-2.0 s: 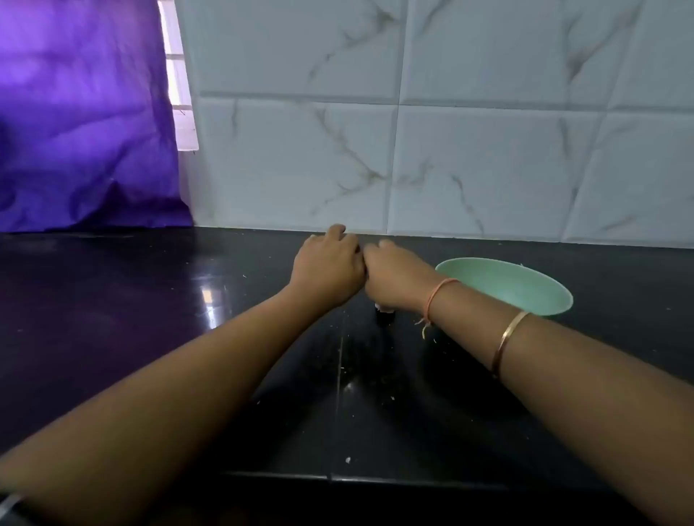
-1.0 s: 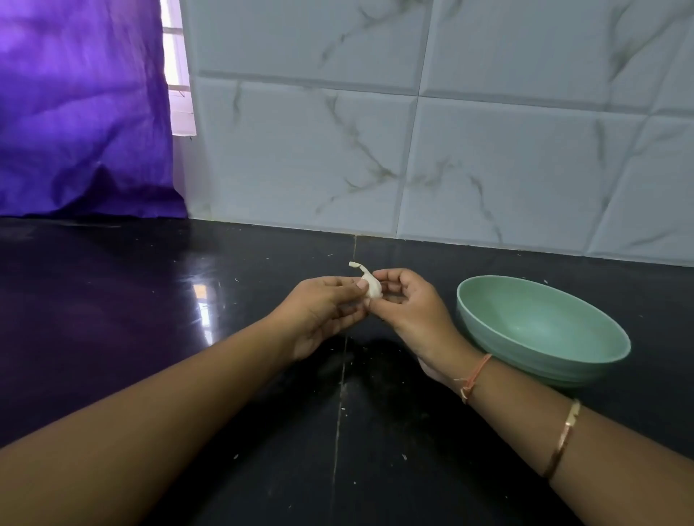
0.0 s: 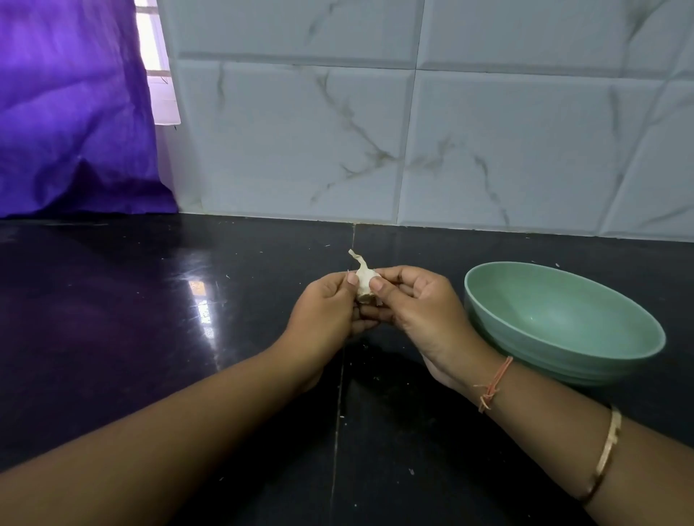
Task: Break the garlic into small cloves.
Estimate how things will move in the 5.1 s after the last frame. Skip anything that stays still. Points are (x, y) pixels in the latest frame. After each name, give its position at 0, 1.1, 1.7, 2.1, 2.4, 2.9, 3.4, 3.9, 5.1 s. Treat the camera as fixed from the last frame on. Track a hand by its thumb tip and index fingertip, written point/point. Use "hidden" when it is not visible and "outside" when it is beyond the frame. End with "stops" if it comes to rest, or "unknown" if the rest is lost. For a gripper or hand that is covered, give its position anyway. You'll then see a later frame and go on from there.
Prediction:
white garlic bulb: (365, 282) (372, 288) (373, 279) (376, 280) (366, 297) (339, 284) (352, 285) (310, 262) (336, 300)
left hand: (356, 271)/(385, 281) (377, 284)/(384, 293) (379, 281)/(382, 287) (382, 285)/(385, 287) (370, 272)/(371, 279) (330, 255)/(342, 266) (347, 256)/(351, 263) (332, 245)/(331, 263) (365, 276)/(367, 283)
right hand: (369, 280)/(361, 277) (384, 275)/(372, 290) (385, 274)/(378, 283) (386, 267)/(378, 281) (372, 272)/(366, 287) (377, 280)/(368, 284) (361, 287)/(363, 288) (365, 292)/(361, 281) (367, 278)/(369, 280)

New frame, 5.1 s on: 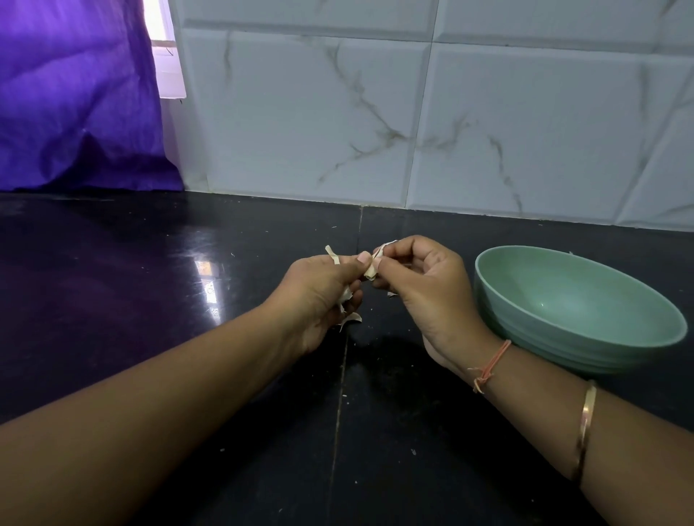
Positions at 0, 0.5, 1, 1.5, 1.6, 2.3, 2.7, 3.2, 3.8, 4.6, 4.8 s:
white garlic bulb: (342, 280) (362, 285) (332, 274) (337, 272) (346, 271) (372, 257) (375, 254) (342, 250) (326, 245) (327, 260) (312, 242)
garlic clove: (373, 264) (381, 268) (375, 299) (379, 306) stops
garlic clove: hidden hidden hidden hidden hidden hidden hidden (389, 249) (367, 247) (375, 292) (365, 292)
left hand: (372, 256)/(373, 263) (375, 252)/(382, 277) (367, 291)/(356, 299) (341, 240)/(364, 247) (347, 235)/(372, 241) (385, 254)/(397, 257) (386, 252)/(401, 257) (342, 247)/(352, 232) (370, 243)/(372, 245) (347, 269)/(356, 259) (338, 236)/(355, 241)
right hand: (374, 258)/(376, 260) (380, 248)/(376, 267) (371, 279)/(371, 282) (381, 241)/(374, 259) (367, 249)/(361, 271) (384, 249)/(369, 262) (386, 251)/(386, 268) (396, 240)/(375, 261) (369, 242)/(367, 255) (383, 287)/(375, 284) (380, 264)/(375, 262)

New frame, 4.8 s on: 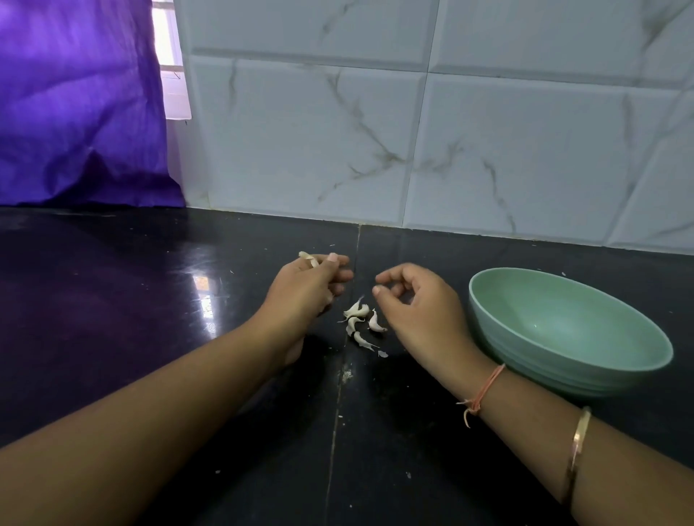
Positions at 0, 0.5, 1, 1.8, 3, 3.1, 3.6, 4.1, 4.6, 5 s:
white garlic bulb: (311, 261) (357, 266) (372, 251) (368, 257) (367, 268) (364, 269) (357, 264) (352, 268) (341, 266) (333, 268)
garlic clove: hidden hidden hidden hidden hidden hidden hidden (365, 273) (373, 261) (374, 265)
left hand: (336, 256)/(353, 261) (352, 225)/(379, 233) (375, 256)/(387, 252) (354, 251)/(377, 274) (351, 249)/(383, 266) (351, 248)/(384, 267) (348, 244)/(377, 259) (339, 240)/(356, 255) (372, 256)/(362, 274) (362, 263)/(367, 274)
right hand: (377, 284)/(373, 282) (349, 276)/(349, 273) (374, 257)/(353, 275) (381, 247)/(352, 275) (380, 251)/(355, 274) (377, 249)/(350, 274) (356, 263)/(359, 271) (368, 273)/(358, 285) (367, 273)/(365, 273) (371, 268)/(366, 273)

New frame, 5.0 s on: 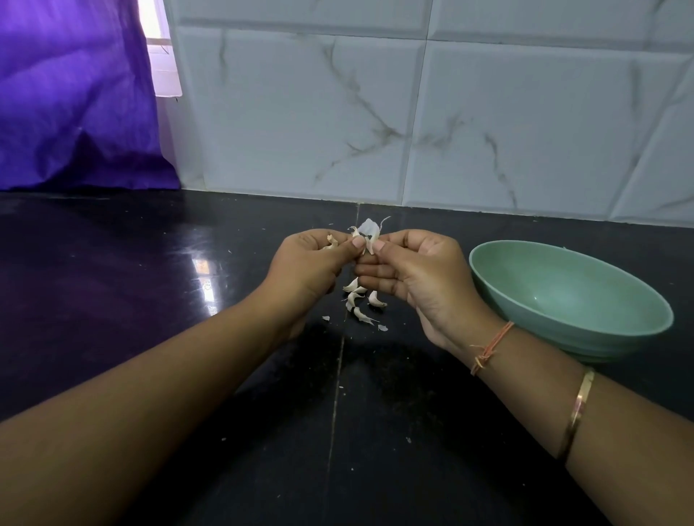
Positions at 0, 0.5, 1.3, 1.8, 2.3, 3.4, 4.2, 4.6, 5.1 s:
white garlic bulb: (331, 243) (325, 244) (333, 258) (326, 257) (355, 233) (355, 248) (368, 242) (372, 246) (373, 243)
garlic clove: (373, 239) (365, 294) (365, 294) hidden hidden hidden hidden hidden hidden
left hand: (361, 238)/(365, 248) (353, 242)/(357, 247) (363, 261)/(365, 262) (338, 220)/(357, 231) (328, 194)/(376, 228) (340, 232)/(347, 231) (326, 235)/(352, 210) (358, 230)/(368, 233) (336, 225)/(348, 233)
right hand: (369, 242)/(365, 247) (374, 271)/(379, 274) (375, 248)/(370, 256) (379, 244)/(365, 246) (355, 242)/(354, 236) (355, 256)/(345, 248) (362, 255)/(362, 241) (358, 252)/(359, 238) (371, 254)/(367, 239)

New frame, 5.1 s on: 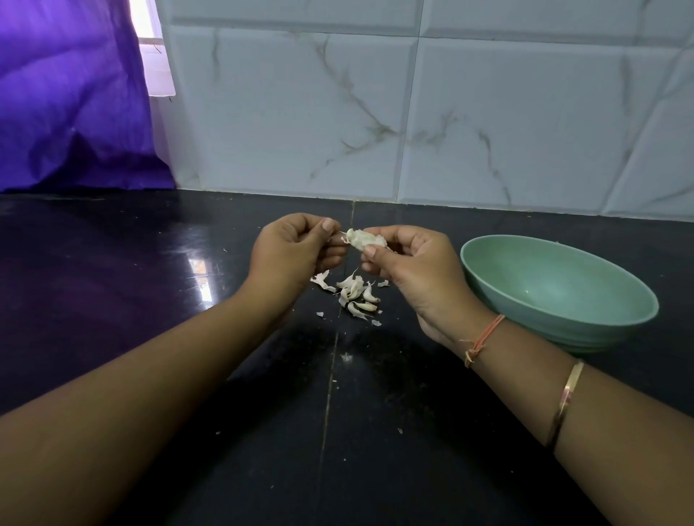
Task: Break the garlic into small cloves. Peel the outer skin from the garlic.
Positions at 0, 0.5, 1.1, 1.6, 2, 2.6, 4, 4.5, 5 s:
white garlic bulb: (365, 240) (367, 242) (371, 239) (356, 234) (358, 229) (354, 225) (338, 242) (356, 241) (360, 238)
left hand: (329, 222)/(341, 229) (346, 239)/(351, 230) (345, 247)/(362, 246) (357, 235)/(371, 236) (359, 231)/(373, 228) (359, 222)/(377, 228) (339, 230)/(356, 251) (350, 238)/(365, 246) (359, 234)/(364, 241)
right hand: (364, 250)/(359, 236) (366, 250)/(359, 239) (370, 242)/(365, 239) (359, 242)/(357, 239) (362, 235)/(361, 236) (364, 205)/(354, 251) (377, 261)/(374, 249) (356, 242)/(353, 229) (362, 242)/(358, 227)

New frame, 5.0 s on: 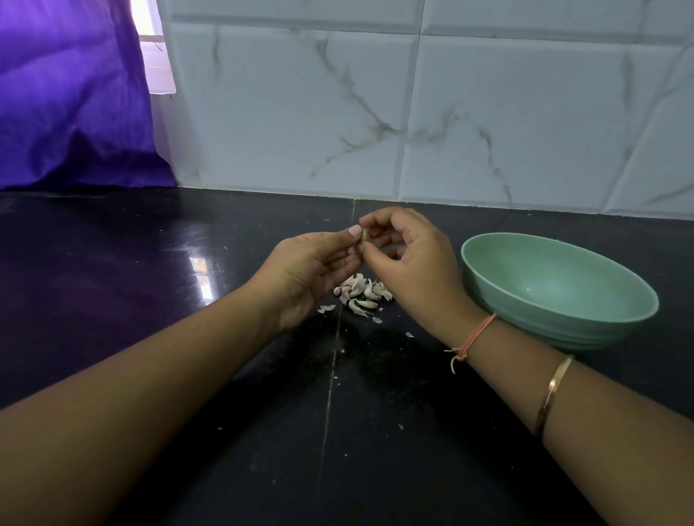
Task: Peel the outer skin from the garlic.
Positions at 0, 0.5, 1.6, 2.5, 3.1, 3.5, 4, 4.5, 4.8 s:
white garlic bulb: (361, 235) (369, 238) (336, 237) (358, 241) (355, 241) (338, 247) (335, 251) (325, 250) (328, 245)
left hand: (360, 232)/(365, 239) (362, 234)/(369, 237) (330, 228)/(336, 233) (359, 246)/(366, 241) (359, 243)/(357, 245) (358, 245)/(356, 249) (350, 256)/(358, 243) (356, 249)/(350, 255) (365, 239)/(359, 245)
right hand: (363, 240)/(359, 224) (370, 234)/(364, 232) (371, 248)/(362, 245) (365, 241)/(366, 242) (357, 244)/(355, 231) (365, 244)/(366, 236) (367, 247)/(369, 235) (363, 247)/(366, 237) (363, 242)/(359, 242)

